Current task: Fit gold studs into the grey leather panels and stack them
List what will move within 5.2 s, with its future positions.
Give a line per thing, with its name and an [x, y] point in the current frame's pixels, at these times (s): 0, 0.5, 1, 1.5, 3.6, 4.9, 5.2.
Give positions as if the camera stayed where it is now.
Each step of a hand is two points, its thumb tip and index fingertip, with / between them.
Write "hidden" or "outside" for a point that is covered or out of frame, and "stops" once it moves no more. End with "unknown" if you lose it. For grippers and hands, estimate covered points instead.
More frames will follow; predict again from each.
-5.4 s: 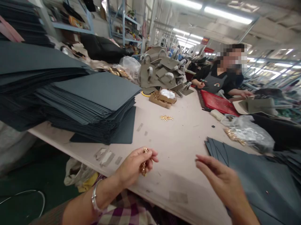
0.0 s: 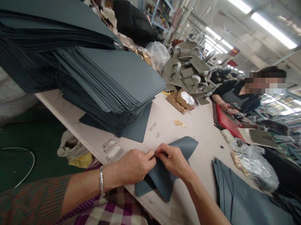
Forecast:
grey leather panel: [166, 174] [164, 171] [164, 166] [164, 165] [256, 204] stops
bunch of gold studs: hidden hidden hidden hidden [165, 175] [151, 160] [147, 175]
left hand: [147, 165]/[152, 163] [148, 165]/[152, 162] [148, 164]/[152, 164] [149, 162]/[152, 164] [178, 177]/[176, 174] [152, 153]/[159, 152] [154, 167]/[156, 178]
right hand: [159, 154]/[157, 157] [158, 153]/[157, 154] [157, 154]/[157, 153] [156, 153]/[159, 152] [263, 211]/[259, 204] [154, 172]/[152, 165] [160, 178]/[158, 174]

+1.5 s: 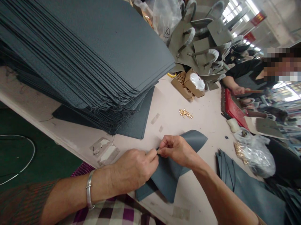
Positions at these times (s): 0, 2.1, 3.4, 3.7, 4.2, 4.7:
grey leather panel: [169, 172] [279, 219] stops
bunch of gold studs: hidden [171, 187] [154, 170] [149, 191] [155, 180] [157, 175]
left hand: [150, 165]/[154, 164] [188, 193]/[184, 182] [156, 167]/[165, 162] [158, 184]/[160, 191] [156, 184]/[161, 181] [152, 179]/[154, 178]
right hand: [158, 152]/[162, 151] [275, 216]/[269, 207] [158, 182]/[155, 173] [165, 192]/[162, 191] [166, 186]/[162, 180] [164, 181]/[159, 175]

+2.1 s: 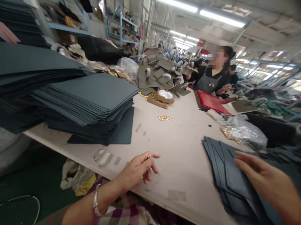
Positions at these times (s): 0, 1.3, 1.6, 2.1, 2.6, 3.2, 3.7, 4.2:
grey leather panel: [96, 89] [96, 89] [96, 89] [96, 89] [96, 89] [96, 89] [96, 89] [98, 107]
bunch of gold studs: [147, 161] [133, 152] [131, 165] [137, 161] [139, 159] [135, 155] [110, 148] [96, 148]
left hand: [155, 158]/[159, 158] [129, 147]/[137, 144] [133, 156]/[140, 166] [138, 164]/[143, 162] [136, 163]/[140, 165] [133, 160]/[135, 162] [119, 147]/[117, 147] [104, 142]/[115, 137]
right hand: [236, 162]/[234, 158] [139, 162]/[136, 157] [143, 164]/[139, 162] [145, 162]/[140, 158] [143, 160]/[139, 157] [137, 155]/[134, 156] [125, 128]/[124, 128] [111, 109]/[110, 113]

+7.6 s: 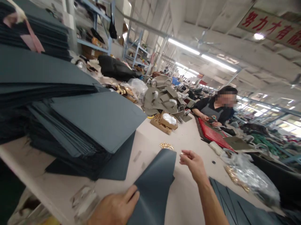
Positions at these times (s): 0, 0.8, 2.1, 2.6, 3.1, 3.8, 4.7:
grey leather panel: [157, 186] [150, 195] [167, 196] hidden outside stops
grey leather panel: [99, 117] [99, 117] [99, 117] [99, 117] [99, 117] [99, 117] [109, 166]
bunch of gold studs: hidden hidden hidden hidden [164, 218] [135, 203] hidden
gold stud: [182, 153] [136, 194] [143, 197] outside outside stops
left hand: [117, 223]/[138, 196] [122, 220]/[134, 209] unknown
right hand: [179, 155]/[178, 155] [137, 193]/[134, 196] [176, 199]/[183, 172] outside outside [132, 209]/[132, 212] outside

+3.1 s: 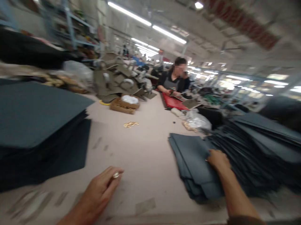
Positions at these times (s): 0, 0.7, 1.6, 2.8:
grey leather panel: [38, 112] [38, 112] [76, 155] [118, 190]
bunch of gold studs: [116, 176] [81, 181] hidden hidden
left hand: [116, 176]/[121, 178] [75, 188]/[90, 177] [2, 189]/[37, 181] [90, 179]/[92, 181]
right hand: [207, 155]/[206, 151] [71, 186]/[77, 188] [63, 199]/[60, 207] [101, 180]/[102, 181]

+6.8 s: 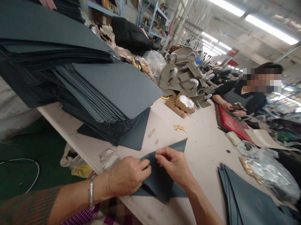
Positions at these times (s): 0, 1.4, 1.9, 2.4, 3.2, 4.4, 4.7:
grey leather panel: [165, 172] [175, 155] [231, 211] outside outside hidden hidden
bunch of gold studs: hidden hidden hidden [167, 187] [150, 174] [115, 155] hidden
gold stud: [148, 157] hidden [209, 187] outside hidden hidden hidden
right hand: [160, 155]/[158, 156] [150, 158]/[151, 155] [240, 189]/[242, 166] outside [158, 177]/[150, 171] [139, 131]/[132, 131] [146, 144]/[139, 149]

